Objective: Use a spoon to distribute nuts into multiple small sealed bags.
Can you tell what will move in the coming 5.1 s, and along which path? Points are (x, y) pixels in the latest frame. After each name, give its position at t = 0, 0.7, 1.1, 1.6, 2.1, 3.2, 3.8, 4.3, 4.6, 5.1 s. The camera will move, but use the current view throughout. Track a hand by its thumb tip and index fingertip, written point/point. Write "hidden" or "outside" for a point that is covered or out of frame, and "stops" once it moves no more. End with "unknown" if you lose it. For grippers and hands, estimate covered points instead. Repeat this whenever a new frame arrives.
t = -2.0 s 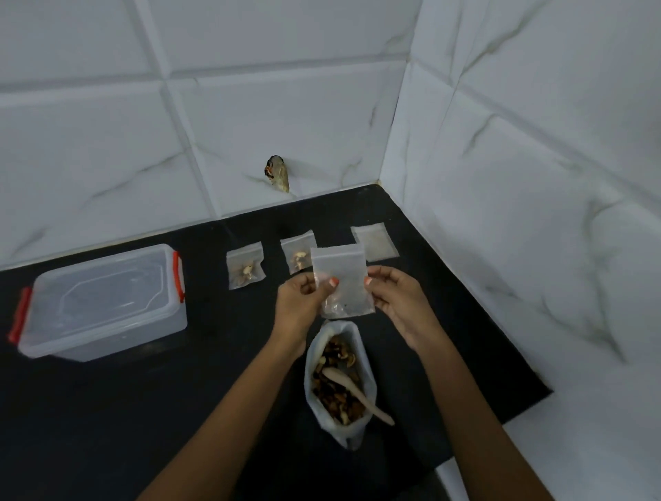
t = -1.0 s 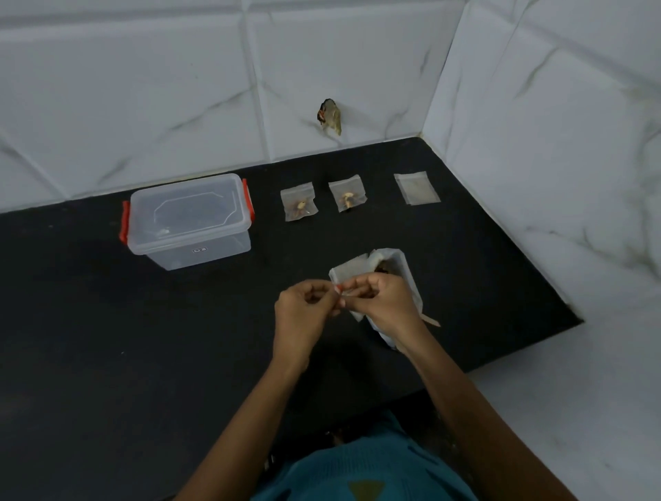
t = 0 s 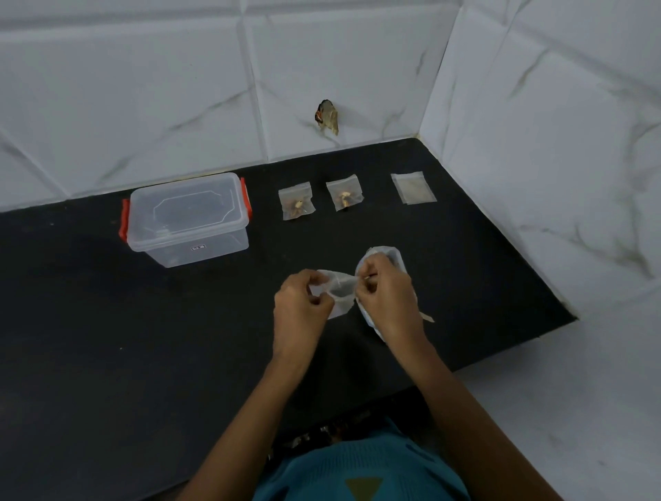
small clear zip bag: (336, 292) (348, 279) (346, 280) (351, 279) (349, 279) (341, 287) (347, 300) (350, 308) stops
wooden spoon: (423, 316) hidden hidden hidden hidden (396, 295) (399, 284) (408, 291) (405, 292) (400, 287)
left hand: (329, 291)/(329, 275) (368, 301)/(353, 252) (363, 300)/(338, 249) (378, 293)/(355, 238) (380, 293)/(354, 239) (361, 294)/(350, 268) (365, 308)/(353, 281) (370, 315)/(356, 290) (372, 319)/(361, 293) (372, 320)/(362, 293)
right hand: (361, 276)/(359, 273) (353, 279)/(358, 251) (365, 271)/(354, 262) (351, 276)/(348, 270) (354, 281)/(346, 270) (408, 300)/(411, 291) (402, 285)/(401, 277) (413, 291)/(408, 287) (412, 288)/(406, 287) (410, 281)/(404, 282)

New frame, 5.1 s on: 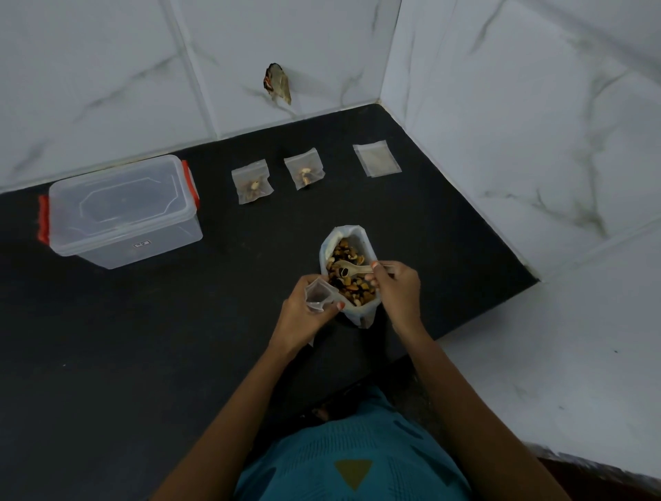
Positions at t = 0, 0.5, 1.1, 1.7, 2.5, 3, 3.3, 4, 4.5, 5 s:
small clear zip bag: (320, 296) (315, 292) (312, 294) (317, 271) (309, 277) (314, 290) stops
wooden spoon: (366, 269) (357, 268) (360, 271) (361, 259) (385, 253) (383, 277) (380, 279) (375, 276) (364, 272) (368, 273)
left hand: (339, 305)/(328, 278) (338, 298)/(323, 271) (339, 305)/(320, 271) (346, 283)/(319, 250) (336, 285)/(309, 253) (339, 299)/(316, 268) stops
right hand: (376, 261)/(370, 262) (371, 261)/(366, 261) (378, 267)/(371, 270) (379, 253)/(372, 250) (399, 253)/(393, 244) (389, 279)/(385, 271) (388, 276)/(382, 273) (392, 273)/(387, 272) (373, 267)/(368, 266) (385, 270)/(377, 273)

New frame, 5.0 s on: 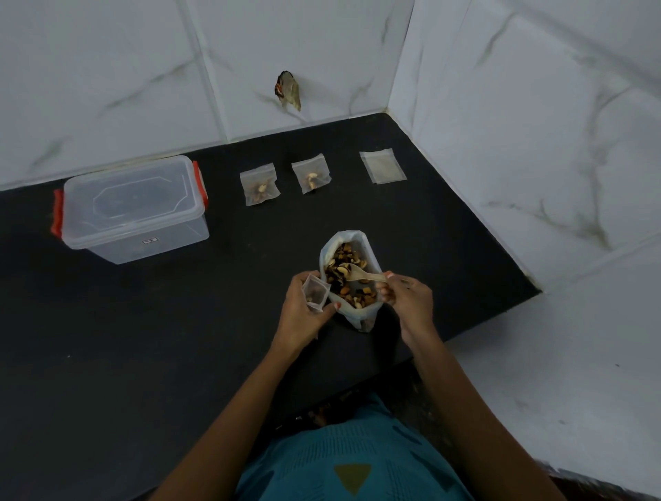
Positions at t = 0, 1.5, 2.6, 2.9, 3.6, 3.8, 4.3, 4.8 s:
small clear zip bag: (315, 292) (326, 272) (331, 271) (329, 268) (305, 276) (307, 280) (313, 283) (312, 283)
wooden spoon: (371, 277) (355, 267) (360, 265) (365, 260) (376, 280) (370, 280) (360, 285) (366, 284)
left hand: (339, 305)/(321, 274) (358, 280)/(330, 251) (364, 280)/(334, 248) (359, 278)/(330, 246) (332, 287)/(310, 254) (331, 293)/(312, 260) (335, 295)/(318, 265) (336, 295)/(320, 263)
right hand: (387, 274)/(379, 277) (361, 276)/(357, 264) (372, 271)/(367, 257) (376, 268)/(376, 251) (387, 277)/(382, 274) (378, 278)/(373, 274) (368, 281)/(363, 279) (383, 279)/(376, 281)

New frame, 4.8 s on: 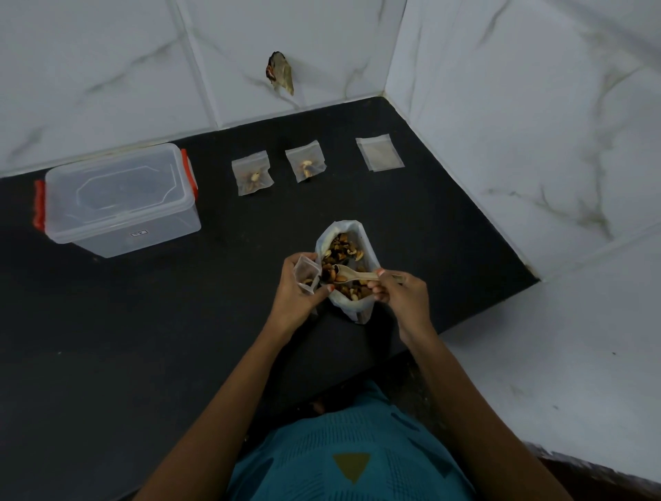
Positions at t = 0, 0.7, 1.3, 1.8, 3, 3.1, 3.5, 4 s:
small clear zip bag: (308, 275) (308, 276) (322, 263) (330, 259) (321, 249) (322, 249) (324, 253) (326, 257)
wooden spoon: (362, 276) (377, 276) (374, 253) (358, 252) (380, 242) (383, 248) (385, 257) (380, 253)
left hand: (332, 287)/(315, 255) (332, 289)/(316, 257) (346, 277)/(323, 240) (356, 269)/(332, 234) (349, 260)/(318, 226) (350, 261)/(319, 225) (349, 266)/(319, 229) (349, 270)/(323, 232)
right hand: (380, 271)/(373, 272) (392, 272)/(385, 273) (398, 248)/(388, 247) (367, 257)/(360, 246) (392, 241)/(387, 232) (395, 245)/(388, 239) (404, 251)/(396, 250) (394, 247)/(387, 246)

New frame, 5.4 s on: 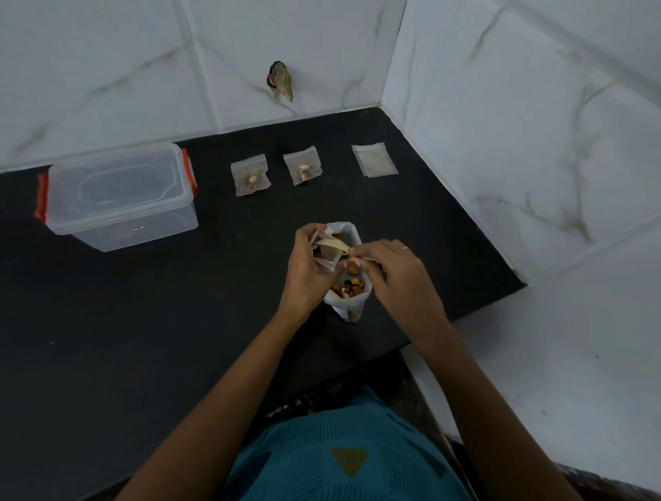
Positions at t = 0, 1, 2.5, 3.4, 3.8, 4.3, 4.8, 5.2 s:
small clear zip bag: (326, 253) (318, 246) (310, 252) (329, 254) (334, 247) (333, 248) (335, 245) (346, 244)
wooden spoon: (346, 249) (351, 240) (360, 284) stops
left hand: (350, 261)/(326, 227) (342, 258)/(316, 224) (336, 264)/(312, 227) (307, 223)/(316, 217) (321, 229)/(323, 214) (328, 230)/(333, 223) (319, 223)/(324, 216) (317, 222)/(331, 217)
right hand: (362, 257)/(353, 251) (364, 251)/(357, 241) (313, 266)/(314, 244) (347, 236)/(349, 227) (346, 229)/(363, 208) (346, 229)/(361, 205) (351, 226)/(350, 223) (361, 222)/(359, 213)

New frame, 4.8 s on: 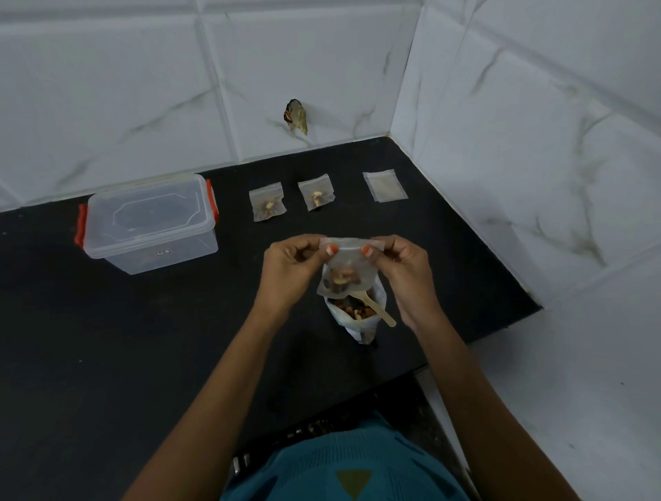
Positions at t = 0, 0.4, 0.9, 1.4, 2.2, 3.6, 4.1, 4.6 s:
small clear zip bag: (348, 268) (359, 266) (362, 271) (362, 273) (347, 254) (335, 248) (306, 231) (283, 244)
left hand: (332, 247)/(338, 240) (331, 246)/(344, 241) (335, 243)/(346, 237) (336, 241)/(350, 239) (346, 243)/(346, 227) (315, 230)/(328, 227) (284, 216)/(294, 210) (266, 228)/(273, 228)
right hand: (363, 250)/(362, 246) (372, 246)/(370, 237) (372, 244)/(376, 247) (371, 247)/(375, 248) (367, 238)/(361, 230) (347, 232)/(346, 225) (324, 212)/(316, 208) (294, 227)/(288, 230)

